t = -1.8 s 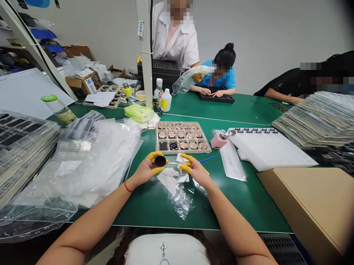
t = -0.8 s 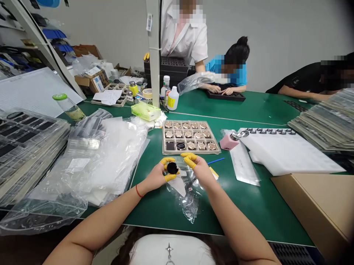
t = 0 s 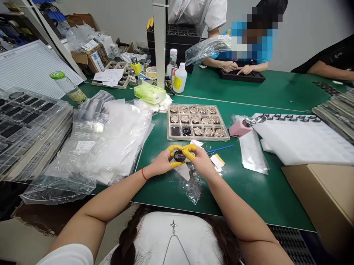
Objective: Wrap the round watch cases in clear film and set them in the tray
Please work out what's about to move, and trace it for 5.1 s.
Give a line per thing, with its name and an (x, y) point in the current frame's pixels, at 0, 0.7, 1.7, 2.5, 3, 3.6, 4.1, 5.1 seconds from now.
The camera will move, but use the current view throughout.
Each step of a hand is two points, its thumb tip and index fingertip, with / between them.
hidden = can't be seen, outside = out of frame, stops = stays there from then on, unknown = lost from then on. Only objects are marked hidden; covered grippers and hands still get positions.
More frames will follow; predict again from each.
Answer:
round black watch case: (180, 155) (179, 156) (179, 156) (181, 157) (180, 158) (180, 159) (180, 158) (175, 131)
right hand: (183, 151)/(181, 152) (183, 151)/(183, 153) (182, 151)/(181, 153) (216, 157)/(213, 154) (187, 168)/(182, 163) (187, 164)/(182, 160) (188, 152)/(184, 149) (180, 125)/(178, 123)

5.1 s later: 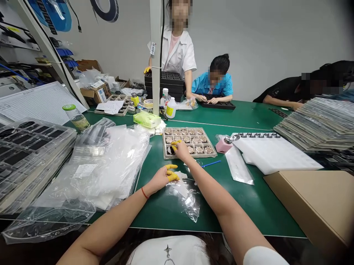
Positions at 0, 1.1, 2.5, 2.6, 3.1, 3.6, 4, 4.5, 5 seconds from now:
round black watch case: (190, 149) (181, 177) (178, 176) (178, 176) (176, 174) (177, 174) (179, 174) (177, 173) (175, 175)
black tweezers: hidden hidden (206, 165) (222, 164) (227, 173) stops
small white wiping cloth: (191, 162) (191, 162) (191, 162) (191, 162) (191, 162) (189, 160) (230, 137) (178, 170) (173, 173)
right hand: (175, 145)/(173, 143) (179, 175)/(178, 172) (215, 159)/(213, 157) (223, 158)/(222, 155) (178, 178)/(177, 175) (190, 159)/(189, 156) (234, 136)/(232, 135) (180, 172)/(175, 170) (178, 173)/(171, 172)

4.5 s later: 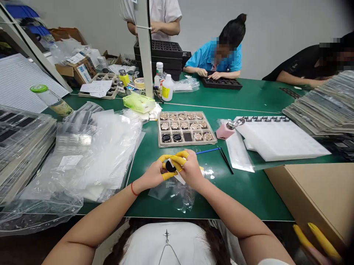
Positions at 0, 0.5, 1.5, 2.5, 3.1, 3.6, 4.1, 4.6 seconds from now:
round black watch case: (170, 166) (168, 167) (166, 159) (170, 163) stops
small white wiping cloth: (173, 160) (166, 163) (180, 156) hidden hidden hidden hidden (183, 154)
left hand: (176, 173)/(174, 160) (176, 174)/(174, 160) (173, 167)/(168, 154) (174, 172)/(173, 157) stops
right hand: (174, 163)/(168, 161) (172, 164)/(164, 163) (182, 157)/(179, 154) (178, 159)/(179, 161) (176, 162)/(175, 163) (176, 161)/(175, 163) (176, 161)/(176, 163) (187, 158)/(186, 155)

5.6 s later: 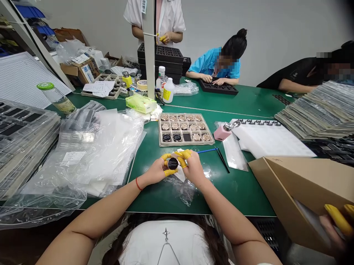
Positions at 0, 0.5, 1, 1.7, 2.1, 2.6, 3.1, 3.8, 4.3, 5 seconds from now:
round black watch case: (173, 163) (174, 163) (178, 148) (187, 136) stops
round black watch case: (196, 137) (196, 137) (196, 137) (197, 135) (175, 163) (174, 167) (171, 159) (171, 158) (169, 156) (172, 161)
white and yellow film pad: (197, 161) (198, 158) (205, 161) (205, 161) (205, 161) (201, 159) stops
left hand: (179, 172)/(177, 158) (178, 171)/(176, 158) (177, 166)/(174, 152) (176, 161)/(174, 154) (179, 172)/(178, 153) (177, 177)/(179, 163) (176, 169)/(174, 156) (175, 165)/(172, 154) (172, 162)/(170, 151) (176, 170)/(177, 157)
right hand: (183, 159)/(178, 156) (200, 162)/(198, 155) (181, 146)/(178, 140) (195, 139)/(195, 138) (179, 163)/(176, 160) (197, 160)/(195, 160) unknown

